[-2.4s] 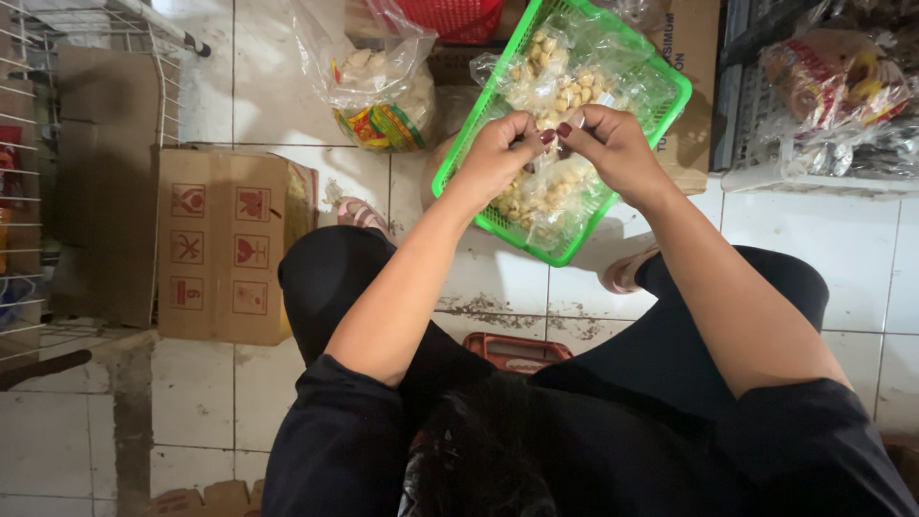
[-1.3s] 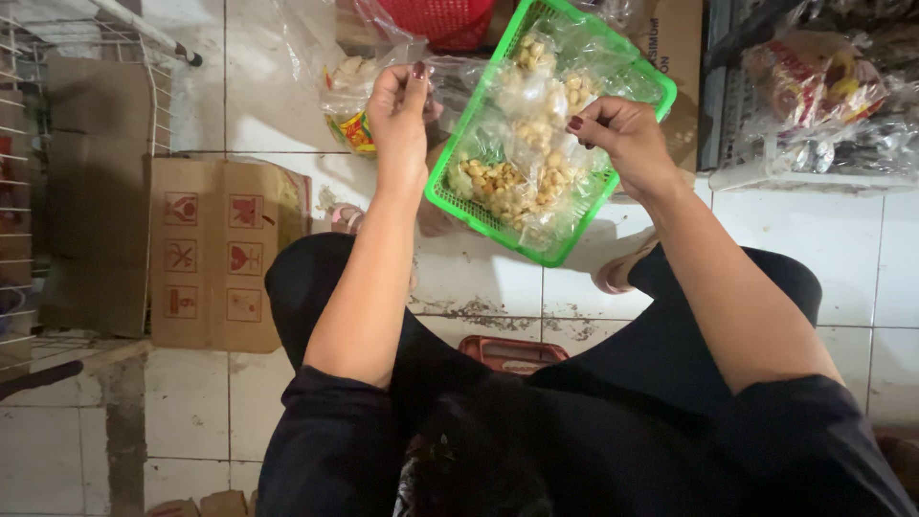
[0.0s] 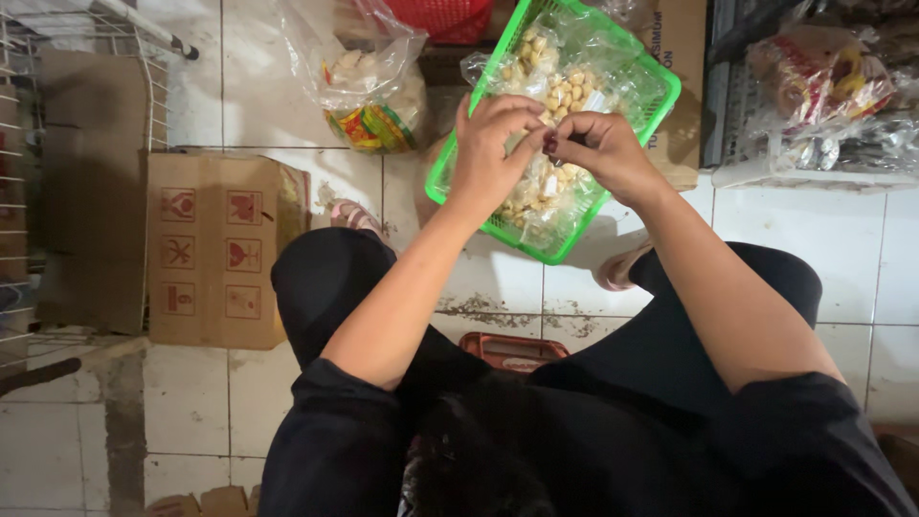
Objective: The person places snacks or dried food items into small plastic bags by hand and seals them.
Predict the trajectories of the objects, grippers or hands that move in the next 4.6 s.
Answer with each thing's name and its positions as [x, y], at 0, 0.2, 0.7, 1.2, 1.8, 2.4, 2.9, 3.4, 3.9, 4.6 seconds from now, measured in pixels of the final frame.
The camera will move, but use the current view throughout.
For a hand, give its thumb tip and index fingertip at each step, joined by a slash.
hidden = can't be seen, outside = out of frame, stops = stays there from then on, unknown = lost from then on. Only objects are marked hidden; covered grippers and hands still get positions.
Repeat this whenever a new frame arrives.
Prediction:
small clear plastic bag: [547, 155] [541, 147] [535, 160] [533, 171] [531, 163] [553, 148] [548, 160] [532, 153] [535, 135] [524, 121]
left hand: [546, 135]/[535, 126] [526, 112]/[526, 126] [530, 139]/[543, 144] [533, 135]/[542, 142] [534, 131]/[545, 140] [537, 126]/[542, 131] [548, 150]/[535, 152] [532, 146]/[520, 136] [519, 131]/[507, 125] [526, 148]/[513, 141]
right hand: [553, 149]/[553, 148] [565, 118]/[564, 121] [527, 130]/[547, 146] [513, 173]/[521, 178] [518, 138]/[541, 154] [571, 100]/[586, 130] [556, 110]/[573, 128] [534, 129]/[544, 129] [537, 131]/[551, 130] [529, 132]/[537, 127]

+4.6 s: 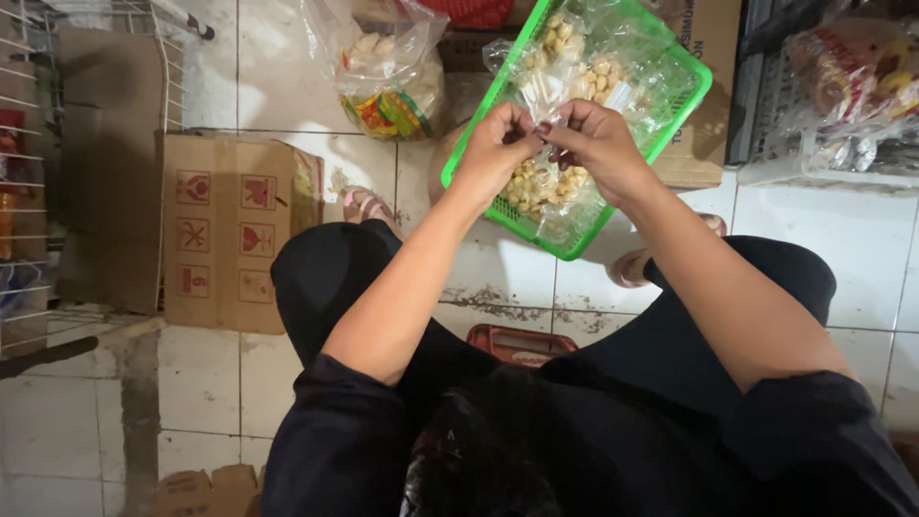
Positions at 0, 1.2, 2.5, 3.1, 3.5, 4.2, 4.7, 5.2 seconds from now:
small clear plastic bag: [541, 112] [551, 130] [499, 120] [482, 128] [486, 131] [498, 140] [507, 142] [512, 156]
left hand: [542, 141]/[529, 132] [551, 155]/[535, 135] [479, 108]/[476, 107] [476, 119]/[475, 117] [476, 124]/[476, 123] [495, 131]/[489, 128] [503, 132]/[495, 123] [510, 141]/[506, 134]
right hand: [547, 124]/[555, 119] [560, 129]/[557, 112] [518, 195]/[518, 154] [506, 186]/[501, 161] [497, 189]/[505, 152] [497, 162]/[497, 153] [527, 157]/[519, 147] [528, 153]/[519, 143]

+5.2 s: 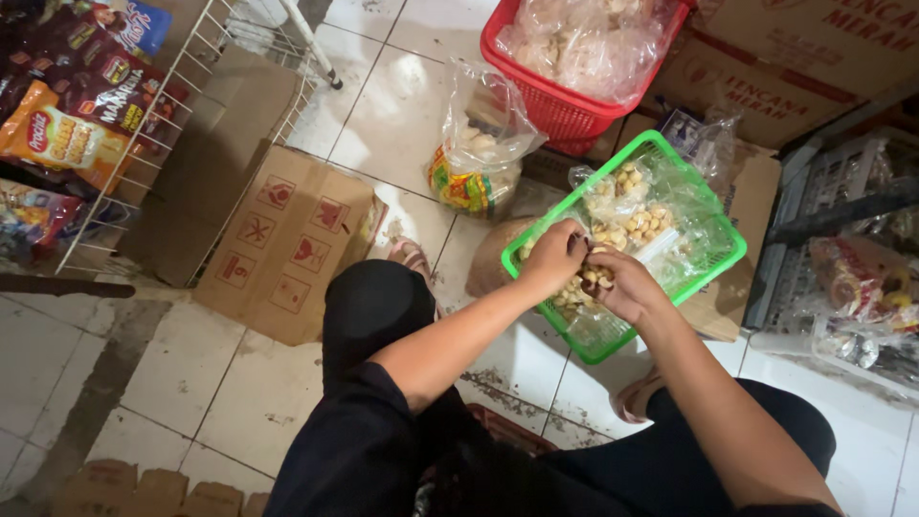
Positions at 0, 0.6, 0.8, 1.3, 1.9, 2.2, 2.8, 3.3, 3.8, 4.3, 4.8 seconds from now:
small clear plastic bag: [579, 256] [586, 255] [580, 256] [577, 250] [578, 246] [580, 251] [586, 245] [577, 226] [569, 232] [572, 233] [586, 245]
handful of pale nuts: [596, 279] [601, 272] [595, 269] [590, 258] [599, 245] [597, 248] hidden hidden hidden hidden hidden
left hand: [582, 243]/[579, 237] [585, 254]/[581, 235] [580, 248]/[577, 233] [573, 240]/[570, 233] [578, 233]/[582, 229] [582, 235]/[587, 229] [578, 233]/[582, 225] [558, 217]/[555, 217] [552, 226]/[550, 222] [560, 224]/[562, 219] [581, 231]/[584, 224]
right hand: [591, 258]/[586, 248] [607, 252]/[593, 250] [603, 252]/[588, 247] [601, 247]/[590, 239] [624, 255]/[608, 235] [611, 260]/[609, 229] [608, 241]/[616, 227] [585, 262]/[581, 252] [580, 274]/[574, 255] [599, 248]/[596, 238] [600, 232]/[600, 220]

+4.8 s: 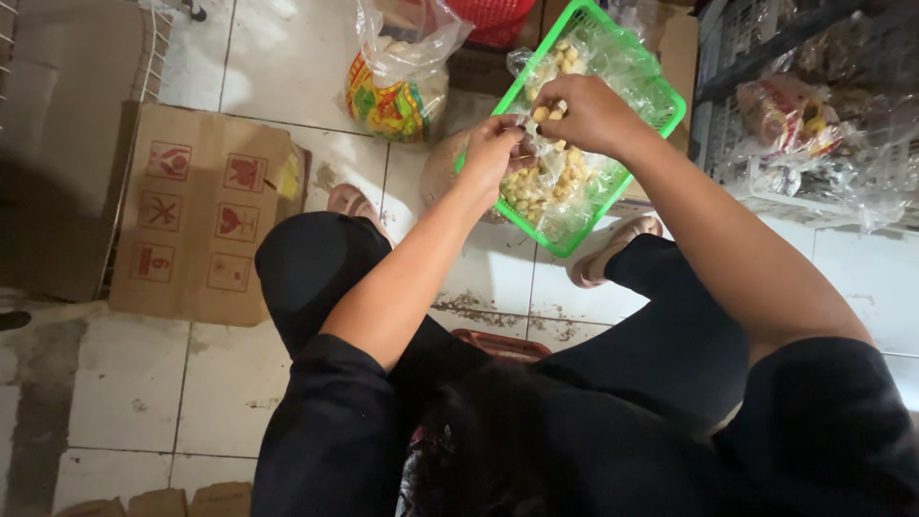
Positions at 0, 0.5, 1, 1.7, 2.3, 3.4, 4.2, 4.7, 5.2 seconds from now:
small clear plastic bag: [528, 146] [536, 146] [542, 149] [555, 137] [632, 152] hidden hidden hidden hidden
white stack of plastic bags: [615, 125] [615, 125] [615, 125] [615, 125] [615, 125] [610, 118] [553, 81] [558, 111] [565, 117]
left hand: [519, 133]/[521, 123] [528, 142]/[528, 129] [530, 141]/[531, 129] [531, 147]/[535, 134] [546, 152]/[547, 145] [547, 149]/[547, 141] [536, 102]/[529, 78] [554, 105]/[549, 95] [563, 108]/[562, 104]
right hand: [541, 127]/[539, 113] [554, 134]/[545, 116] [569, 142]/[557, 128] [594, 145]/[583, 77] [649, 129]/[646, 125] [597, 126]/[612, 112] [567, 102]/[569, 89] [573, 115]/[570, 108] [587, 103]/[589, 102]

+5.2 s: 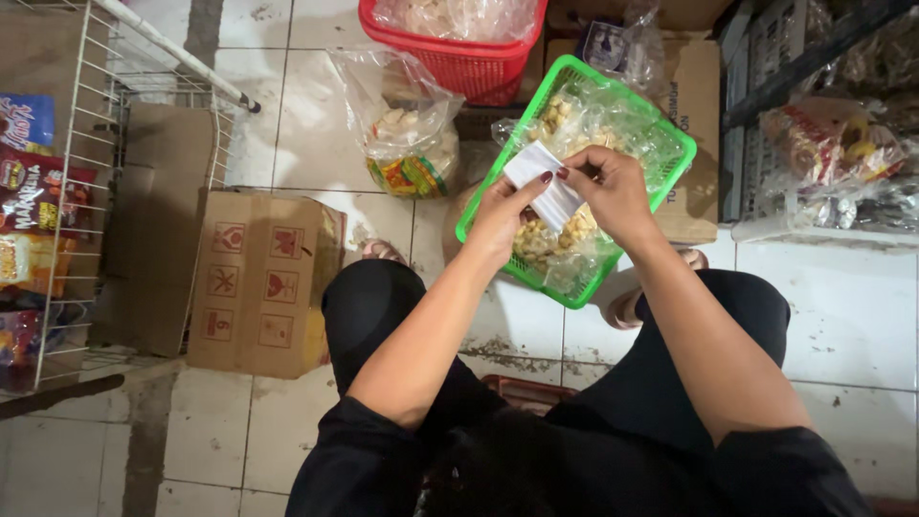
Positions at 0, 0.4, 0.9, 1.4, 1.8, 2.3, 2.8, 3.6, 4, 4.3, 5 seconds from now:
white stack of plastic bags: [544, 187] [547, 186] [547, 200] [595, 173] stops
small clear plastic bag: hidden hidden [597, 142] [604, 139] [572, 163] [556, 168] [560, 179] [561, 188] stops
left hand: [543, 178]/[544, 173] [541, 182]/[544, 170] [539, 189]/[540, 172] [555, 183]/[555, 165] [527, 159]/[535, 151] [526, 169]/[524, 164] [555, 187]/[548, 163] [539, 171]/[546, 163] [529, 167]/[539, 157] [531, 167]/[538, 159] [534, 168]/[535, 175]
right hand: [564, 173]/[567, 172] [567, 168]/[575, 168] [637, 134]/[638, 142] [653, 130]/[646, 146] [613, 145]/[611, 157] [586, 166]/[591, 167] [575, 174]/[579, 174] [586, 163]/[578, 158] [579, 169]/[572, 161] [574, 168]/[570, 165] [572, 164]/[574, 166]

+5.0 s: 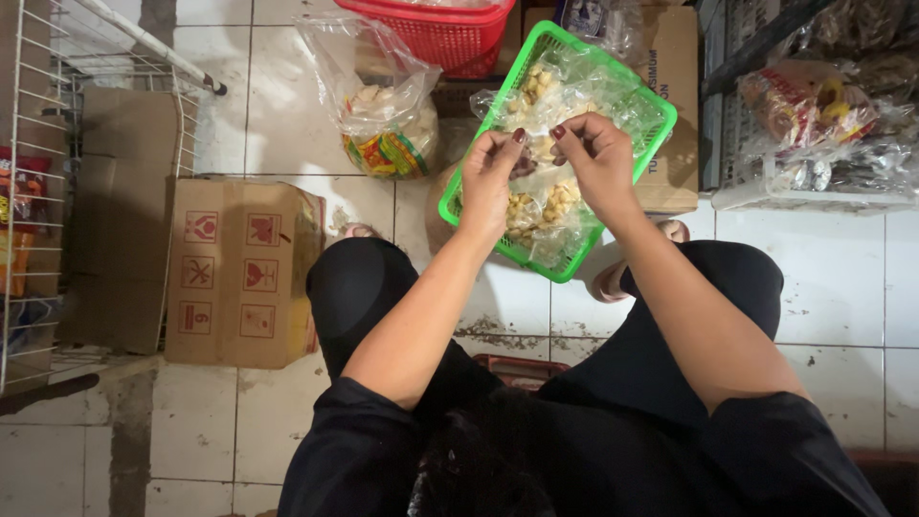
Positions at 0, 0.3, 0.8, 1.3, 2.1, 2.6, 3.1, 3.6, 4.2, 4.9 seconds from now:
small clear plastic bag: [538, 161] [530, 177] [520, 179] [545, 175] [535, 173] [533, 174] [533, 161] [520, 151] [508, 161] [477, 194]
left hand: [517, 139]/[519, 146] [530, 146]/[543, 157] [525, 132]/[527, 157] [536, 138]/[540, 162] [541, 163]/[529, 158] [529, 150]/[526, 147] [517, 144]/[514, 144] [510, 154]/[497, 138] [507, 153]/[504, 152] [468, 192]/[469, 188]
right hand: [556, 133]/[558, 136] [520, 161]/[535, 177] [515, 175]/[515, 165] [546, 118]/[556, 140] [538, 156]/[546, 152] [542, 146]/[551, 141] [546, 150]/[549, 142] [539, 139]/[535, 126] [525, 155]/[525, 142] [536, 217]/[529, 215]

